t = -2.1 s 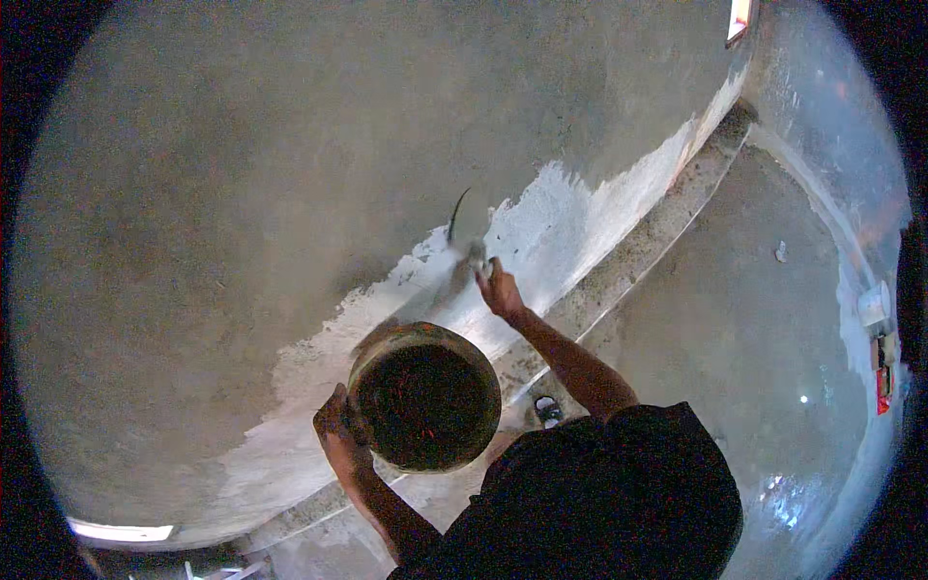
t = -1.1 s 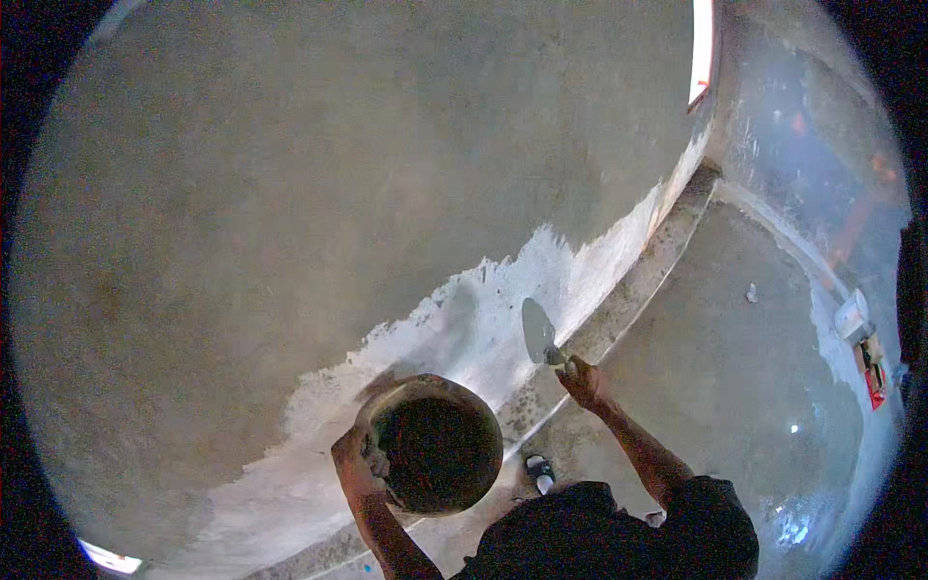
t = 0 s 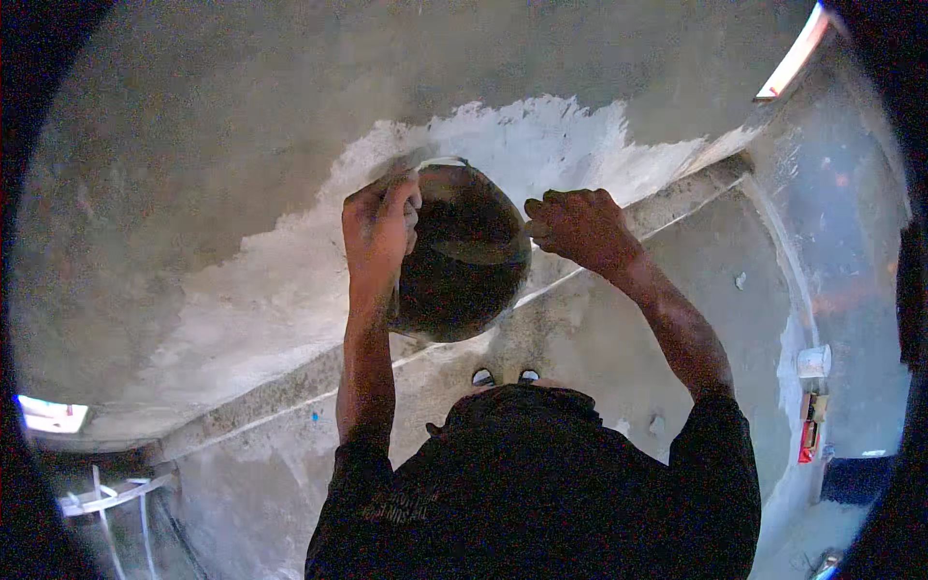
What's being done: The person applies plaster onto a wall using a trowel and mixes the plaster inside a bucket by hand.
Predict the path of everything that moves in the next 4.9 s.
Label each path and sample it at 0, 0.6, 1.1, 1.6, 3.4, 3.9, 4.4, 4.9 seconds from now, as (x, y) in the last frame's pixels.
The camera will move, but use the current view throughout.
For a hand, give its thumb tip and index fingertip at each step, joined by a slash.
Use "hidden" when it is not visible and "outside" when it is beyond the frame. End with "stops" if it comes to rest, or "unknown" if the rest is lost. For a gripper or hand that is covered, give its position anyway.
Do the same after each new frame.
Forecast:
round plaster bucket with handle: (455, 255) (464, 272) (483, 279) (483, 269) (557, 189) (555, 186) stops
pointed metal trowel: (500, 242) (448, 220) (465, 231) (467, 272) (601, 153) (583, 132) (586, 140) (571, 145)
left hand: (408, 174)/(410, 200) (419, 174)/(421, 196) (416, 175)/(423, 192) (447, 176)/(452, 201) (500, 140)/(501, 161) (496, 138)/(498, 165) stops
right hand: (543, 236)/(541, 213) (464, 230)/(460, 222) (450, 236)/(428, 224) (479, 277)/(466, 259) (603, 180)/(603, 173) (580, 157)/(585, 156) (583, 160)/(582, 159) (572, 166)/(574, 162)

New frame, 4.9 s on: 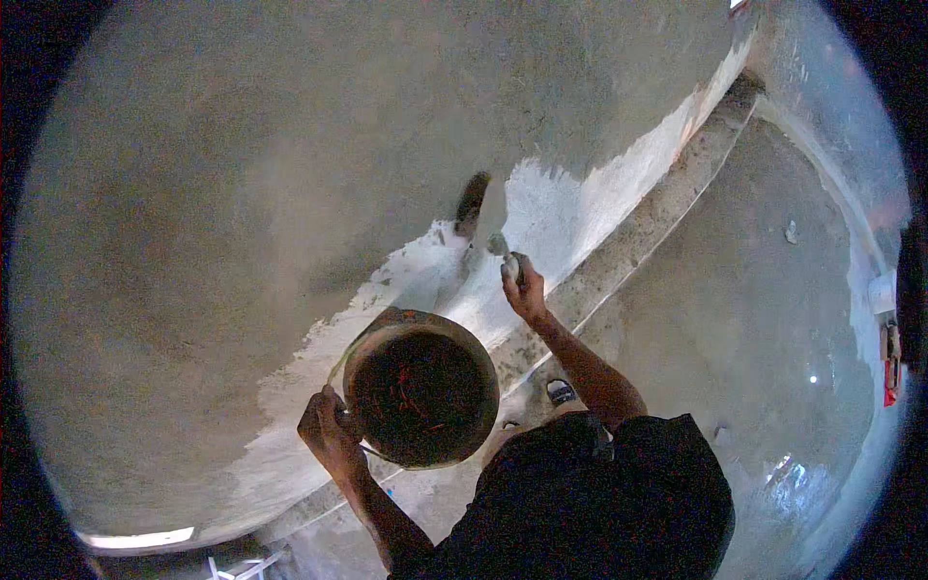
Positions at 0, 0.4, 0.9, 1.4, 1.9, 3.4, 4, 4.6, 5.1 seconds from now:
pointed metal trowel: (496, 236) (469, 255) (499, 216) (501, 206) (499, 224) (480, 226) (484, 226) (492, 208) (500, 237)
left hand: (326, 390)/(340, 417) (326, 391)/(341, 415) (331, 389)/(346, 411) (334, 392)/(350, 413) (337, 405)/(353, 424) (346, 401)/(358, 421) (348, 397)/(360, 413) (344, 402)/(353, 415) (346, 402)/(352, 416)
right hand: (504, 267)/(508, 256) (485, 281)/(493, 266) (503, 245)/(511, 243) (502, 246)/(515, 234) (501, 256)/(510, 254) (490, 256)/(490, 257) (494, 258)/(502, 247) (498, 241)/(507, 234) (505, 271)/(512, 265)

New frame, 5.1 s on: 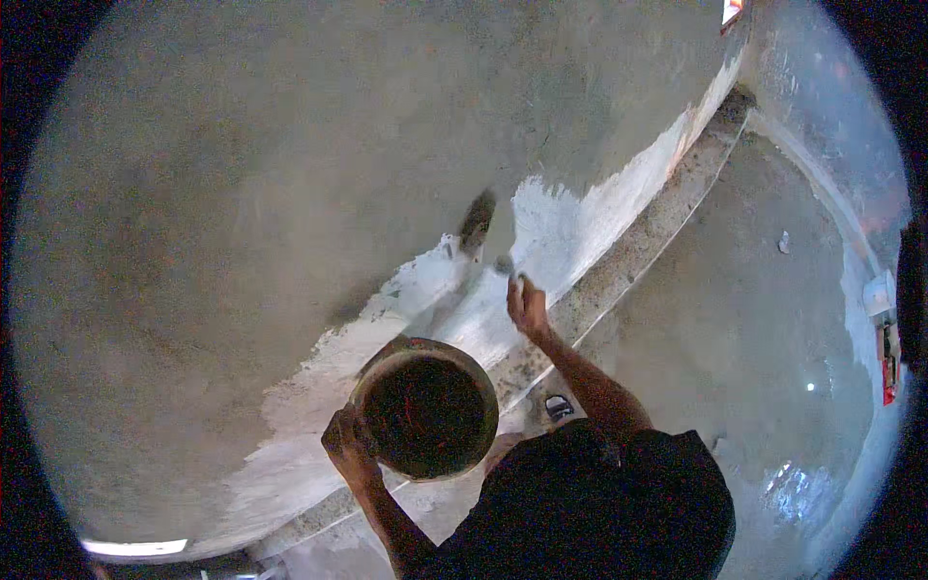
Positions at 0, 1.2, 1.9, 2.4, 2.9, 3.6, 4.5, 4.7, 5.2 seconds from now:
round plaster bucket with handle: (425, 409) (441, 414) (430, 434) (420, 439) (372, 454) (328, 520) (327, 536) (331, 533) (334, 520)
pointed metal trowel: (502, 254) (486, 272) (470, 263) (464, 327) (512, 335) (372, 429) (310, 360) (298, 336) (331, 372)
left hand: (354, 411)/(359, 427) (365, 413)/(373, 430) (363, 435)/(372, 454) (351, 444)/(364, 462) (328, 456)/(331, 445) (307, 517)/(305, 507) (297, 539)/(307, 536) (301, 532)/(310, 532) (302, 516)/(304, 507)
right hand: (507, 287)/(513, 281) (490, 313)/(498, 297) (482, 302)/(491, 289) (489, 355)/(497, 341) (527, 374)/(538, 360) (398, 461)/(410, 455) (332, 385)/(347, 384) (321, 372)/(337, 368) (351, 397)/(364, 394)

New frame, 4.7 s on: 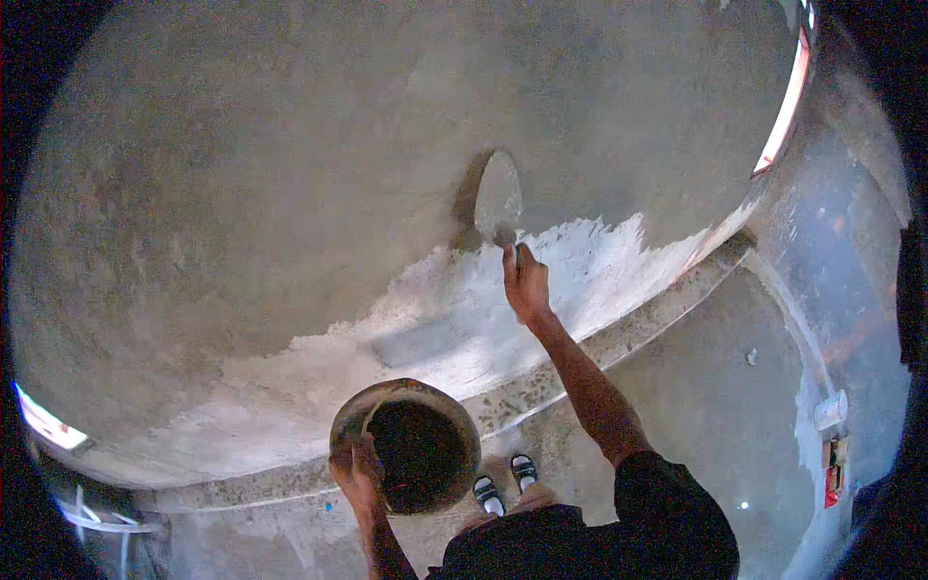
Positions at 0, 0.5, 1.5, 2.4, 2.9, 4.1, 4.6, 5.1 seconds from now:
round plaster bucket with handle: (406, 447) (407, 434) (438, 423) (572, 388) (618, 383) (613, 388) (596, 391) (553, 373)
pointed metal trowel: (502, 217) (483, 270) (532, 317) (604, 386) (616, 386) (564, 396) (533, 400) (521, 394)
left hand: (359, 440)/(368, 444) (366, 420)/(360, 415) (411, 401)/(406, 396) (546, 362)/(538, 364) (594, 348)/(590, 345) (589, 365)/(591, 375) (558, 366)/(557, 375) (494, 333)/(497, 348)
right hand: (505, 254)/(513, 260) (495, 298)/(502, 302) (538, 358)/(550, 355) (637, 393)/(634, 379) (643, 398)/(645, 383) (573, 391)/(572, 385) (544, 399)/(540, 386) (560, 398)/(563, 388)

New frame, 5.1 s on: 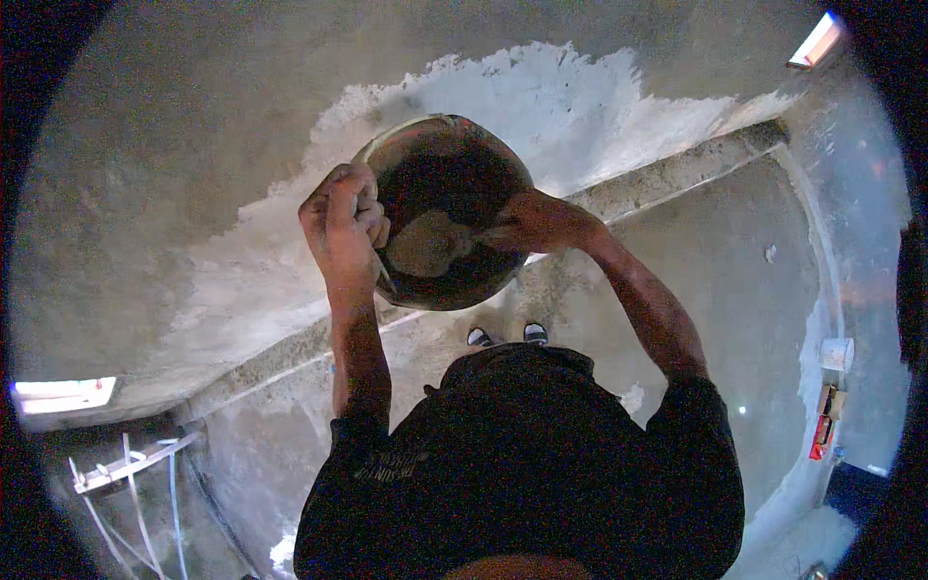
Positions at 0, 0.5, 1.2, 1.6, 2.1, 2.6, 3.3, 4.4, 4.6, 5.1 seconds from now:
round plaster bucket with handle: (442, 213) (487, 195) (520, 155) (513, 163) (517, 155) (519, 159) (524, 158) (528, 160) (526, 160) (530, 150)
pointed metal trowel: (452, 239) (552, 205) (607, 112) (607, 99) (592, 92) (602, 100) (600, 89) (580, 94) (548, 135) (605, 144)
left hand: (354, 168)/(366, 185) (418, 136)/(432, 156) (465, 129)/(460, 132) (451, 153)/(447, 139) (463, 128)/(457, 149) (463, 130)/(450, 152) (464, 127)/(464, 150) (473, 131)/(468, 152) (478, 133)/(466, 149) (480, 121)/(473, 136)
right hand: (495, 247)/(509, 235) (588, 255)/(581, 226) (597, 135)/(594, 137) (598, 120)/(598, 121) (580, 113)/(583, 116) (594, 121)/(588, 126) (593, 106)/(585, 114) (582, 114)/(572, 122) (561, 154)/(562, 156) (641, 161)/(647, 149)

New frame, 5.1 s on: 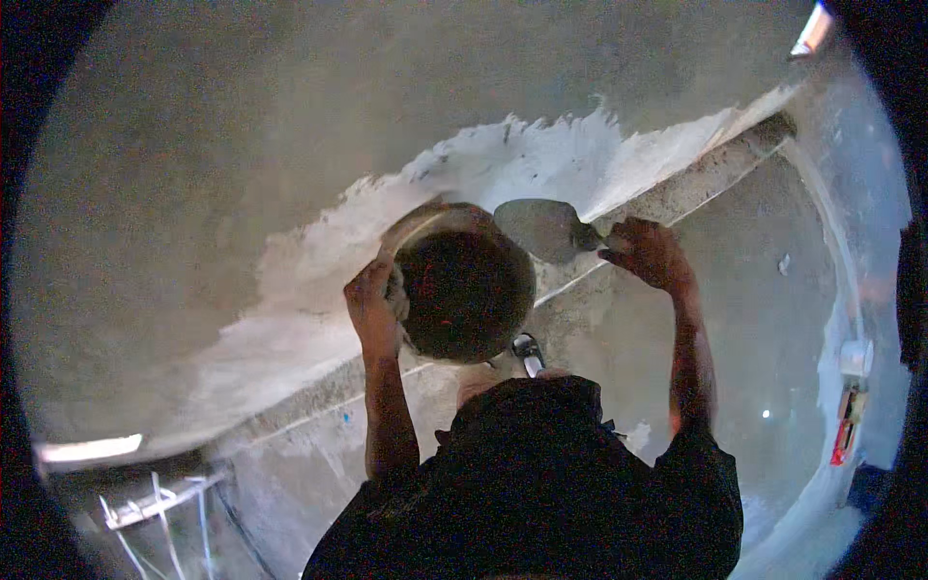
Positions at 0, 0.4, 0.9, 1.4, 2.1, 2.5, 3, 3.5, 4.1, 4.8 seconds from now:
round plaster bucket with handle: (458, 283) (419, 321) (360, 360) (340, 383) (317, 395) (348, 355) (424, 330) (435, 293) (450, 289) (437, 290)
pointed metal trowel: (563, 235) (467, 281) (440, 291) (430, 324) (387, 344) (399, 329) (551, 254) (577, 166) (572, 155) (577, 148)
left hand: (396, 265)/(396, 275) (356, 283)/(376, 294) (319, 341)/(337, 345) (310, 374)/(320, 361) (208, 380)/(272, 374) (214, 337)/(273, 336) (318, 274)/(360, 301) (317, 261)/(346, 273) (332, 267)/(353, 283) (336, 278)/(337, 266)
right hand: (605, 253)/(615, 231) (510, 280)/(505, 253) (437, 306)/(435, 298) (431, 324)/(432, 314) (390, 335)/(391, 319) (439, 341)/(444, 330) (577, 320)/(576, 287) (582, 208)/(568, 204) (570, 183)/(561, 187) (569, 173)/(563, 175)

